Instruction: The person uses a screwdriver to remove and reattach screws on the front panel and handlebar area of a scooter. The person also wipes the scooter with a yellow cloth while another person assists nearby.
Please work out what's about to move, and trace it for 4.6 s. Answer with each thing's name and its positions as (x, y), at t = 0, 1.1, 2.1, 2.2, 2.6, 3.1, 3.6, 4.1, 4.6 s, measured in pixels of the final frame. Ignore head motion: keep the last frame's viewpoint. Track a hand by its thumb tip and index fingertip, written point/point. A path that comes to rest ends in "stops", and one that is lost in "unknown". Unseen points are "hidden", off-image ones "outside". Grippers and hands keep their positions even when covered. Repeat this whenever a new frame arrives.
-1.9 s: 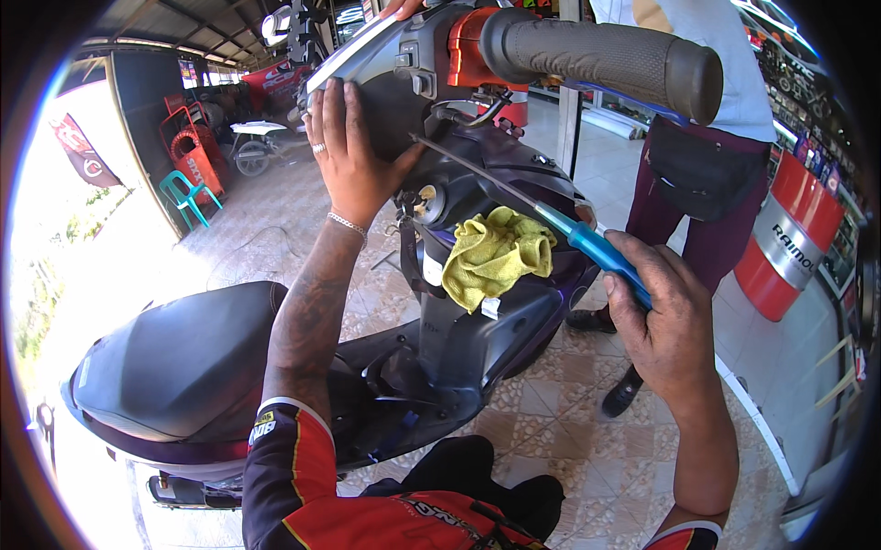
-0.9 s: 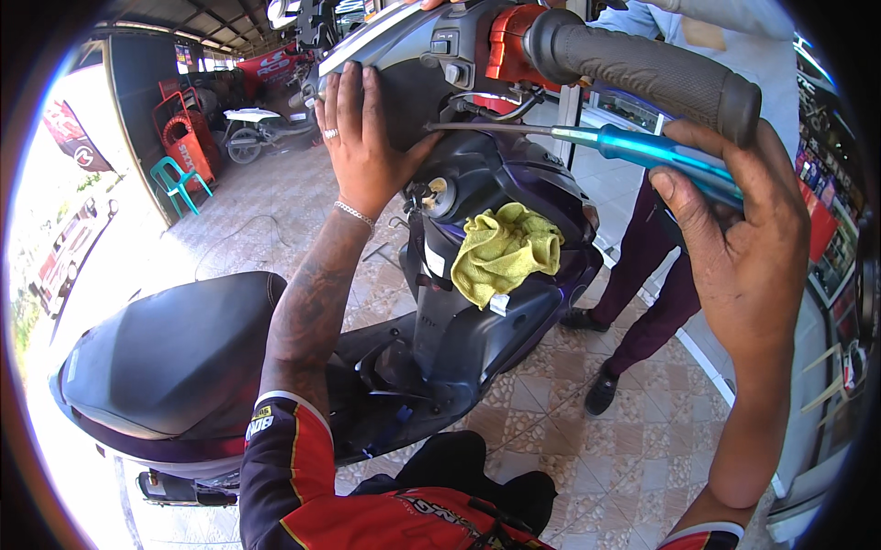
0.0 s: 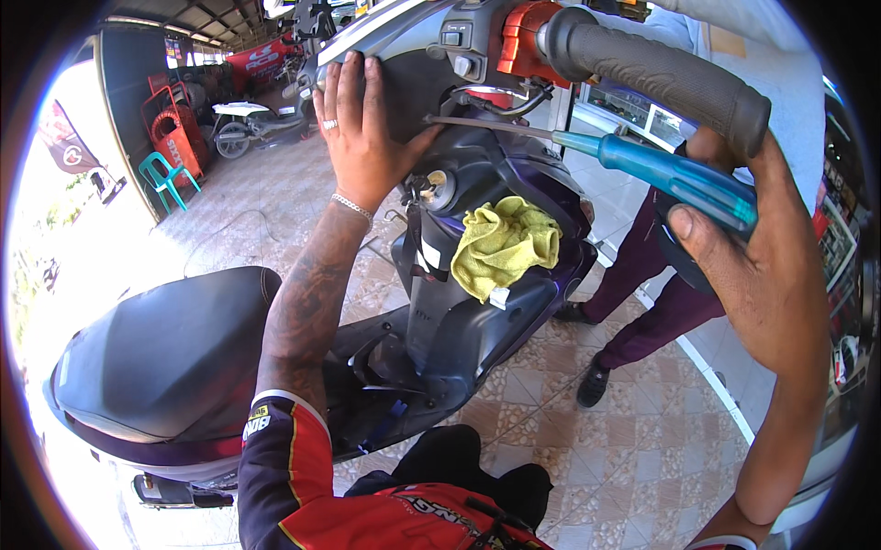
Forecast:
long screwdriver with teal handle: (589, 144) (578, 168) (557, 185) (550, 179) (564, 177) (565, 172) (560, 170) (562, 183) (554, 178)
right hand: (679, 165)/(693, 152) (672, 214)/(681, 207) (645, 254)/(636, 204) (643, 250)/(628, 172) (667, 235)/(661, 199) (641, 235)/(642, 210) (643, 239)/(650, 200) (630, 218)/(637, 230) (616, 214)/(630, 212)

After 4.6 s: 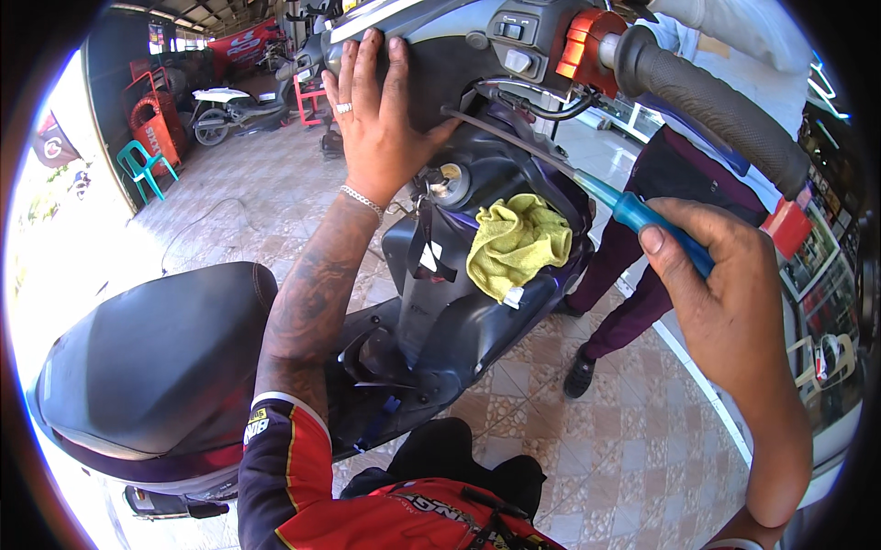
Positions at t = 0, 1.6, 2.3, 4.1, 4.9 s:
long screwdriver with teal handle: (592, 184) (500, 432) (412, 386) outside (810, 430)
left hand: (456, 115)/(404, 40) (438, 105)/(387, 36) (448, 120)/(397, 40) outside (819, 411)/(810, 413)
right hand: (655, 227)/(660, 222) (502, 454)/(514, 443) (433, 396)/(430, 386) outside (809, 462)/(808, 468)

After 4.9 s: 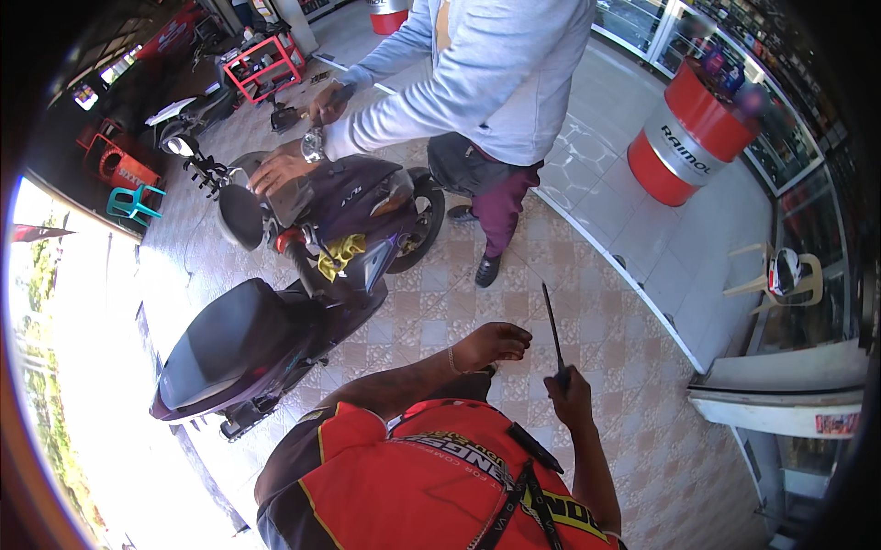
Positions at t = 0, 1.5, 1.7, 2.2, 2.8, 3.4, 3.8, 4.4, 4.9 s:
long screwdriver with teal handle: (559, 355) (651, 140) (635, 128) (611, 60) (547, 32) (457, 10) (378, 10) (286, 81) (329, 152)
left hand: (521, 344)/(528, 341) (603, 129)/(598, 127) (594, 116)/(589, 115) (571, 55)/(567, 54) (510, 28)/(507, 29) outside outside (411, 65)/(411, 89) (370, 124)/(379, 146)
right hand: (545, 380)/(560, 385) (662, 152)/(664, 148) (654, 139)/(654, 138) (628, 66)/(623, 67) (563, 39)/(556, 42) (470, 25)/(461, 30) (399, 11)/(393, 17) (304, 78)/(298, 89) (335, 141)/(336, 154)

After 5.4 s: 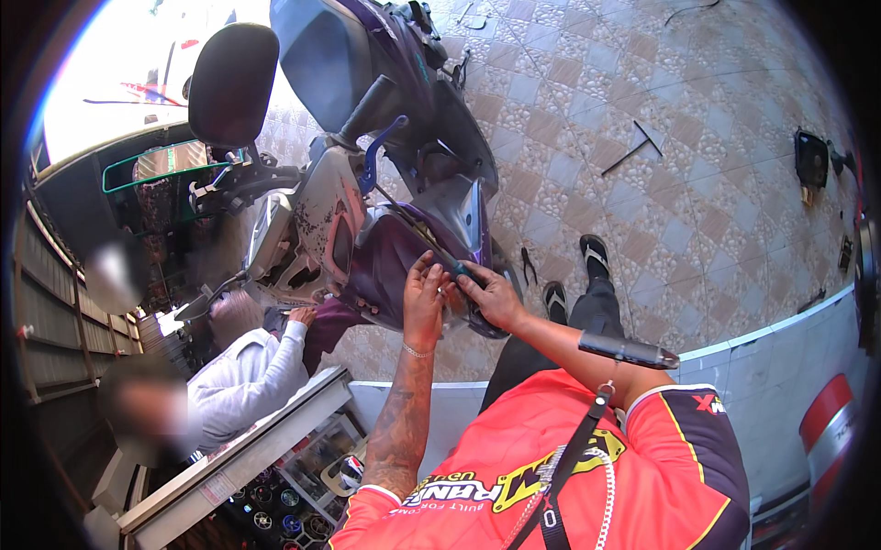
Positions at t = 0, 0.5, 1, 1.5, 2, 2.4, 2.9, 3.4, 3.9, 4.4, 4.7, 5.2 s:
long screwdriver with teal handle: (438, 252) (436, 240) (446, 231) (429, 243) (431, 243) (432, 240) (433, 244) (437, 245) (452, 244) (487, 272) (496, 314) (427, 349)
left hand: (434, 268)/(430, 254) (442, 265)/(440, 250) (442, 267)/(439, 251) (427, 276)/(422, 263) (430, 280)/(417, 266) (434, 278)/(416, 265) (435, 276)/(416, 265) (437, 279)/(413, 268) (440, 275)/(415, 266) (422, 271)/(419, 259) (385, 307)/(401, 290) (328, 348)/(334, 337)
right hand: (461, 279)/(462, 264) (456, 267)/(456, 252) (463, 255)/(470, 237) (448, 263)/(449, 259) (451, 260)/(446, 267) (453, 257)/(447, 266) (458, 249)/(451, 257) (459, 255)/(452, 265) (471, 253)/(461, 260) (524, 289)/(524, 305) (528, 317)/(526, 325) (448, 368)/(448, 351)

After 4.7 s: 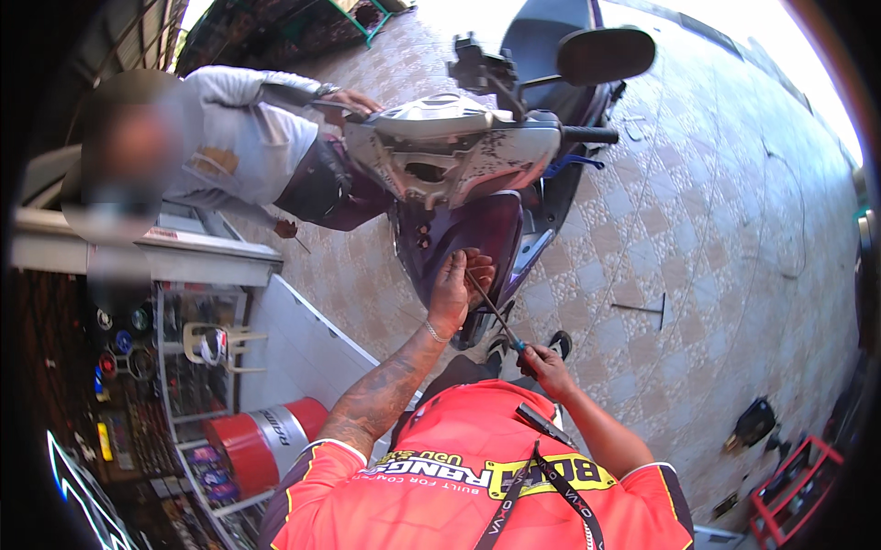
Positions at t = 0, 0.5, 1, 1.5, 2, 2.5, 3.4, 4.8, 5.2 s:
long screwdriver with teal handle: (505, 327) (435, 308) (398, 298) (385, 267) (384, 242) (376, 230) (367, 225) (378, 231) (377, 234)
left hand: (456, 252)/(475, 252) (367, 236)/(383, 234) (356, 223)/(370, 222) (361, 189)/(370, 186) (395, 162)/(406, 162) (386, 154)/(400, 154) (383, 149)/(395, 145) (386, 152)/(400, 150) (394, 161)/(403, 161)
right hand: (527, 347)/(517, 352) (446, 335)/(450, 323) (411, 327)/(417, 316) (399, 294)/(405, 284) (395, 274)/(409, 267) (379, 265)/(398, 259) (363, 255)/(378, 248) (376, 257)/(394, 253) (373, 256)/(384, 253)

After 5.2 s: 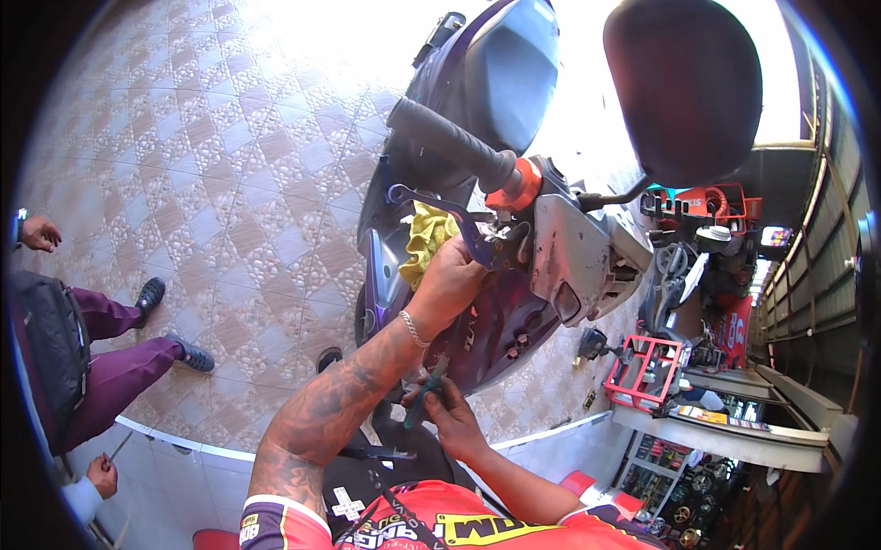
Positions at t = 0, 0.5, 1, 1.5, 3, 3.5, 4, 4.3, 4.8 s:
long screwdriver with teal handle: (440, 366) (363, 419) hidden hidden hidden (411, 369) (425, 381) stops
left hand: (498, 250)/(500, 247) (430, 293)/(429, 292) (382, 294)/(380, 298) (370, 295)/(367, 300) (452, 319)/(447, 316) (469, 278)/(469, 255) (504, 234)/(516, 218) (497, 228)/(508, 216) (502, 219)/(513, 215)
right hand: (428, 395)/(419, 380) (460, 318)/(511, 259) (473, 253)/(539, 238) (480, 262)/(539, 236) (339, 400)/(347, 380) (376, 392)/(379, 383) (389, 400)/(391, 391) (393, 402)/(396, 393) (405, 406)/(409, 396)

